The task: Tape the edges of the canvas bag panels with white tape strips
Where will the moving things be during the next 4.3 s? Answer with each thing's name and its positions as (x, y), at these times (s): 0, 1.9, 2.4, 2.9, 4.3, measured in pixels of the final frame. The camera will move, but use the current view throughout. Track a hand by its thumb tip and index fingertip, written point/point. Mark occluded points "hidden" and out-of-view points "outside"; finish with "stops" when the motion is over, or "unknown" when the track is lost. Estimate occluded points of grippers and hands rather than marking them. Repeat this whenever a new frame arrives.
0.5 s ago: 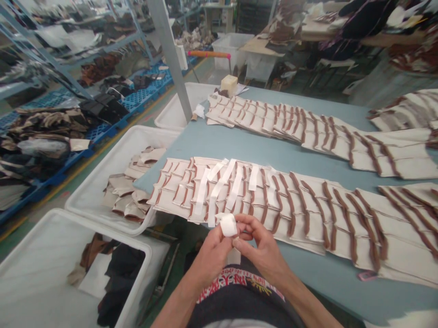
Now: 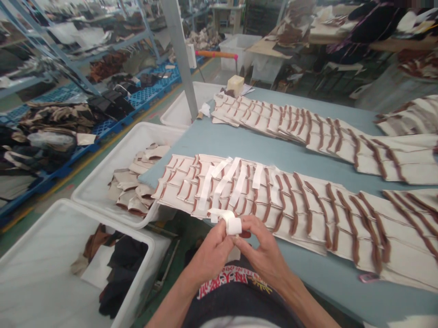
bunch of white tape strips: (231, 224) hidden hidden hidden (218, 252)
white tape strip: hidden (305, 157) (295, 159) (294, 185) (293, 188)
right hand: (235, 235)/(232, 235) (327, 132)/(322, 137) (305, 153)/(302, 154) (300, 197)/(302, 199) (232, 263)/(234, 277)

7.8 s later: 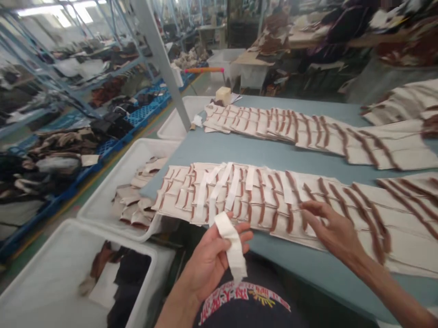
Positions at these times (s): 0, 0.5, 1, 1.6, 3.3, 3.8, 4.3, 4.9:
bunch of white tape strips: (232, 242) (202, 260) (201, 262) (217, 256) hidden hidden (258, 239) (222, 278)
white tape strip: hidden hidden hidden (231, 248) (327, 153) (318, 170) (313, 193) (313, 193)
left hand: (233, 243)/(229, 216) (200, 256)/(209, 222) (200, 252)/(210, 222) (226, 272)/(232, 237) unknown
right hand: (300, 212)/(298, 206) (213, 268)/(208, 264) (212, 263)/(208, 272) (233, 240)/(234, 249) (345, 128)/(348, 127) (327, 159)/(329, 157) (333, 190)/(334, 190) (231, 298)/(228, 297)

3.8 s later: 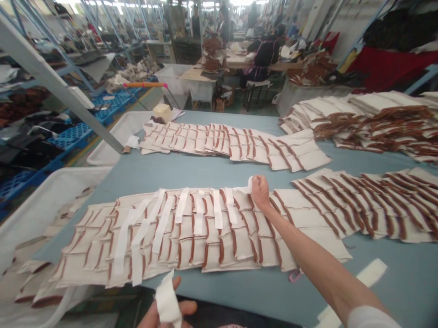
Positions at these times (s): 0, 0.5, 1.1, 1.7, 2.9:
bunch of white tape strips: hidden (153, 321) outside outside outside
white tape strip: (246, 188) (244, 212) stops
right hand: (250, 177)/(253, 174) (252, 212)/(255, 210) outside outside outside

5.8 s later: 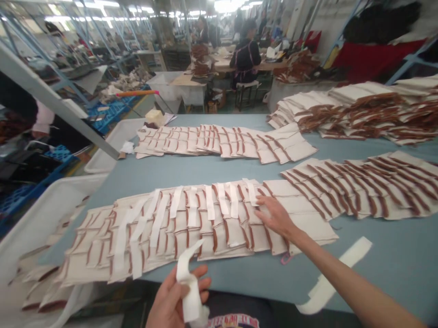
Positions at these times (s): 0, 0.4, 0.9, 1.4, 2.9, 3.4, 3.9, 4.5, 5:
bunch of white tape strips: (190, 282) (151, 315) outside outside hidden hidden hidden outside outside
white tape strip: hidden hidden hidden hidden (275, 163) (269, 178) (268, 199) stops
left hand: (192, 276)/(190, 257) (148, 301)/(160, 269) outside/(120, 300) outside unknown
right hand: (257, 210)/(258, 205) (173, 316)/(164, 309) outside outside (280, 142)/(281, 142) (274, 174)/(274, 172) (278, 206)/(280, 202) outside outside

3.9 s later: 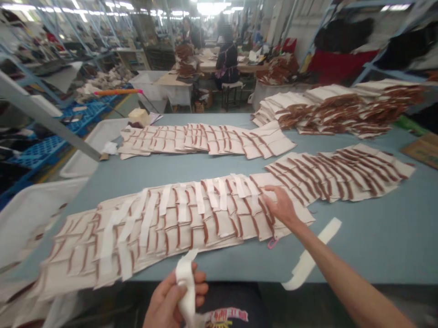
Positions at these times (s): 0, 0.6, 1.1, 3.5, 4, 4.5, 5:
bunch of white tape strips: hidden outside outside hidden hidden hidden (113, 327)
white tape strip: hidden hidden hidden (268, 154) (268, 180) (269, 193) (269, 193)
right hand: (263, 195)/(264, 192) outside outside (276, 138)/(278, 136) (273, 181)/(274, 179) (297, 201)/(291, 207) outside

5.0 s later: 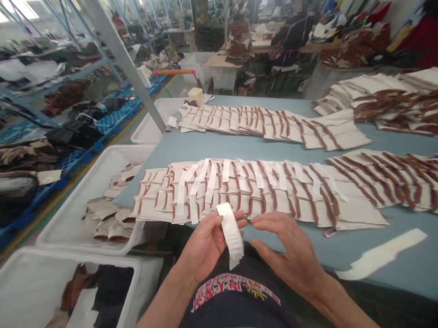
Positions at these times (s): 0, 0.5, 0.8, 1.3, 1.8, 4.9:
bunch of white tape strips: (231, 233) (203, 231) (215, 231) (228, 221) (264, 231) hidden
left hand: (226, 215)/(232, 210) (201, 220)/(206, 219) (214, 226)/(220, 216) (236, 233)/(240, 216) (263, 236)/(272, 245) unknown
right hand: (254, 236)/(251, 231) (213, 234)/(209, 237) (221, 228)/(219, 234) (235, 220)/(236, 230) (276, 208)/(271, 215) (394, 196)/(391, 199)

